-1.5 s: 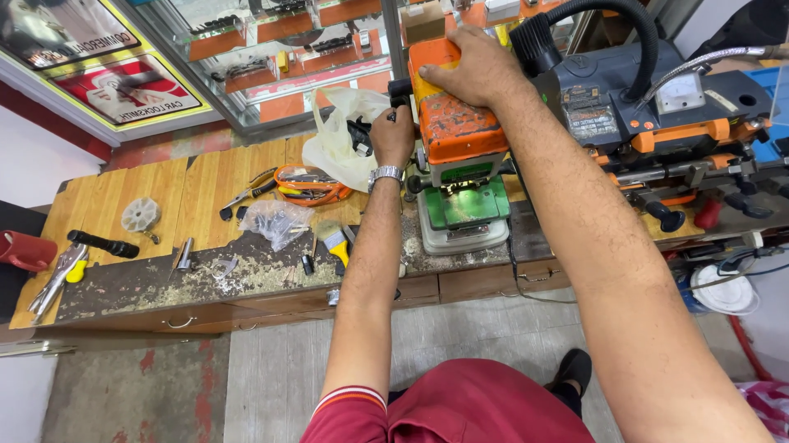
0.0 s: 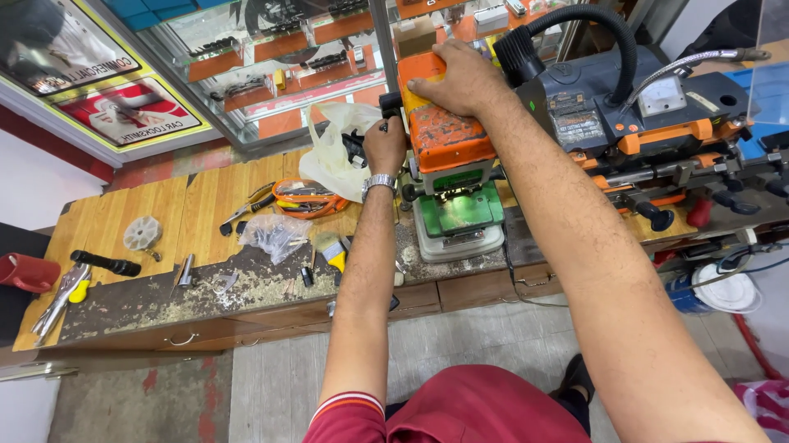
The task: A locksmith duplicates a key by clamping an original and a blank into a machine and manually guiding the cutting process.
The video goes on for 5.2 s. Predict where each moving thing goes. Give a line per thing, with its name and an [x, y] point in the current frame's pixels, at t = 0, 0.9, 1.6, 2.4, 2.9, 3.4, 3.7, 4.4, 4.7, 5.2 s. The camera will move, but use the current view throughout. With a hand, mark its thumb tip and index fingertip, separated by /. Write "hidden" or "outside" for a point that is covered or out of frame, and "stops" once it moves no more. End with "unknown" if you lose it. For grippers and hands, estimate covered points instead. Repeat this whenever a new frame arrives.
black control lever of key cutting machine: [383, 127] [384, 132] [384, 135] [385, 142] [386, 145] stops
left hand: [393, 123]/[398, 143] [394, 127]/[396, 145] [396, 131]/[397, 150] [396, 137]/[394, 155] [398, 139]/[407, 153] [400, 142]/[411, 155] [400, 143]/[413, 155] [400, 145]/[405, 164] [400, 144]/[407, 163] [399, 143]/[413, 153]

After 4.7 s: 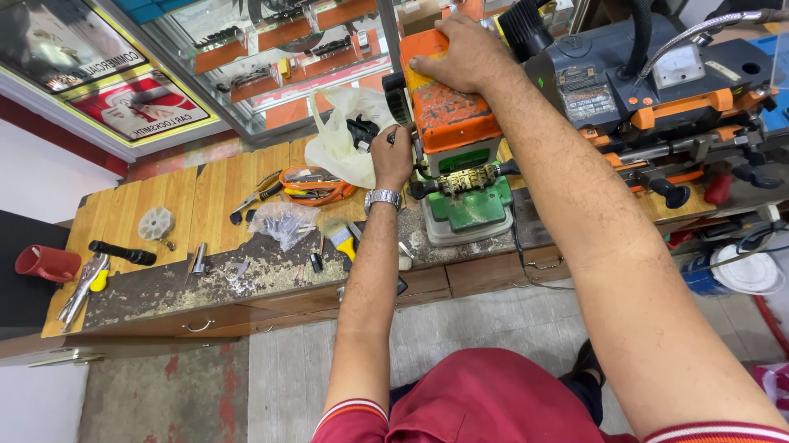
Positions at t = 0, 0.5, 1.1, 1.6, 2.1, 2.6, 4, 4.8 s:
black control lever of key cutting machine: [391, 138] [390, 134] [390, 137] [390, 134] [390, 137] [388, 133] [385, 120] [388, 129]
left hand: [404, 128]/[412, 147] [403, 127]/[417, 137] [404, 126]/[414, 145] [402, 125]/[420, 131] [404, 127]/[408, 148] [402, 126]/[416, 139] [397, 116]/[408, 134] [400, 122]/[398, 141]

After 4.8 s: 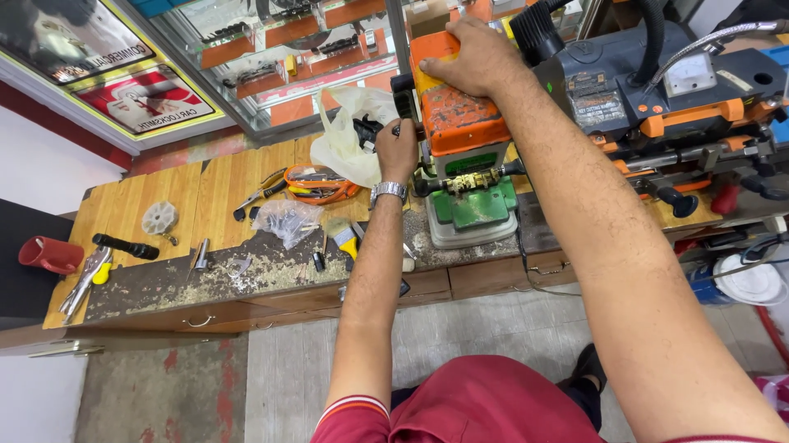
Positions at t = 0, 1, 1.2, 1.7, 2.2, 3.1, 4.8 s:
right hand: [423, 62]/[449, 20] [425, 64]/[454, 21] [424, 64]/[454, 20] [422, 65]/[450, 22] [422, 64]/[449, 22] [429, 60]/[442, 24] [422, 62]/[456, 43]

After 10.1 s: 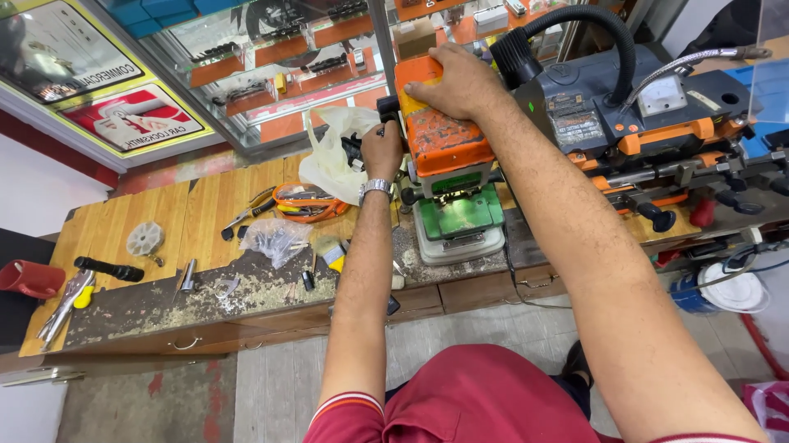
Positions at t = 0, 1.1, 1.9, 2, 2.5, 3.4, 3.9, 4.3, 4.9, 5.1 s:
black control lever of key cutting machine: [380, 132] [381, 142] [383, 150] [383, 150] [383, 148] [379, 134] stops

